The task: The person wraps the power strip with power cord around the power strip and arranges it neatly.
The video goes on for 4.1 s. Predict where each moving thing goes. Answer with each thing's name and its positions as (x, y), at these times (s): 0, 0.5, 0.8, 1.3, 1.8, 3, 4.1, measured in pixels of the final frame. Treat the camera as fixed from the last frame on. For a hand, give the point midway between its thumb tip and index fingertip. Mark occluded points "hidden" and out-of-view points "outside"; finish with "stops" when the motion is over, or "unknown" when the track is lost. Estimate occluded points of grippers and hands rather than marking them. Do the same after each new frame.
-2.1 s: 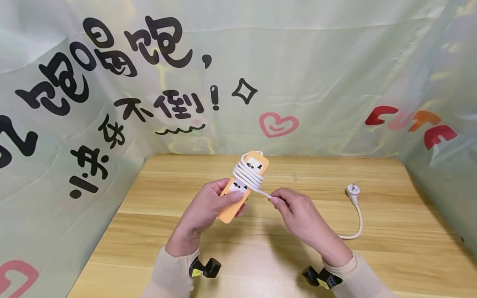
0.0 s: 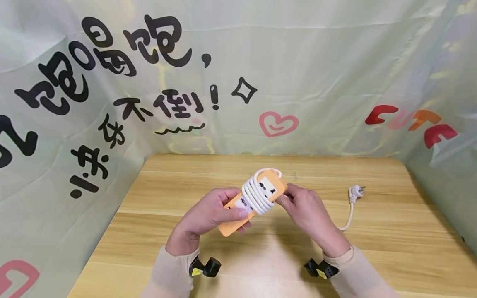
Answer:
orange power strip with white cord: (253, 204) (259, 234) (260, 244) (258, 239) (258, 240) (250, 203) (243, 186)
left hand: (256, 213) (258, 242) (260, 250) (257, 248) (258, 248) (252, 210) (245, 192)
right hand: (281, 198) (278, 212) (280, 214) (276, 217) (274, 218) (271, 203) (269, 205)

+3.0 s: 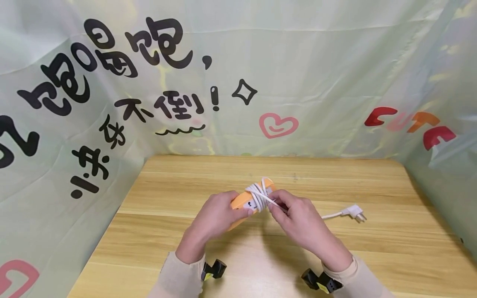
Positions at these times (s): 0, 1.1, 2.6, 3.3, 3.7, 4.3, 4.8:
orange power strip with white cord: (250, 204) (243, 187) (244, 187) (242, 186) (244, 190) (257, 210) (262, 237)
left hand: (252, 211) (245, 193) (248, 192) (245, 189) (248, 195) (258, 216) (258, 242)
right hand: (271, 204) (269, 206) (272, 204) (276, 198) (280, 202) (282, 199) (279, 216)

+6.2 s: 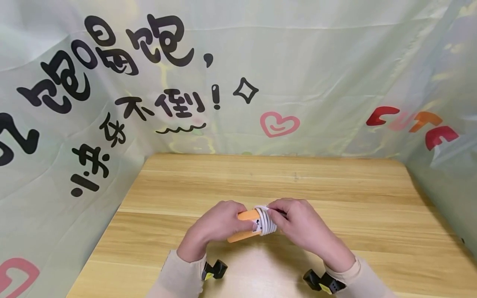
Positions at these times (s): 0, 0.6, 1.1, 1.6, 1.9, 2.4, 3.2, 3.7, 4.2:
orange power strip with white cord: (256, 223) (255, 210) (256, 200) (253, 189) (250, 184) (249, 182) (236, 169) (236, 170) (258, 206)
left hand: (253, 228) (255, 216) (255, 203) (252, 192) (249, 187) (249, 188) (236, 172) (236, 172) (254, 208)
right hand: (271, 214) (268, 213) (269, 211) (269, 207) (269, 205) (272, 202) (273, 207) (284, 187) (283, 194)

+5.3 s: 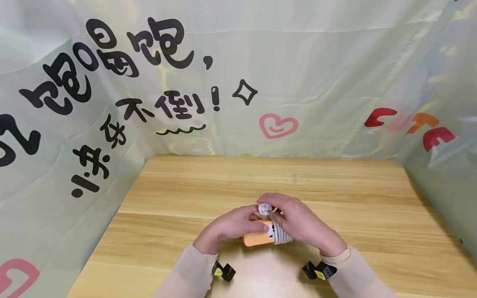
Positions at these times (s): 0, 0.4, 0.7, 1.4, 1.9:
orange power strip with white cord: (271, 233) (266, 207) (271, 210) stops
left hand: (275, 222) (262, 201) (271, 207) (268, 218) (258, 205)
right hand: (267, 210) (281, 200) (280, 201) (276, 204) (276, 203)

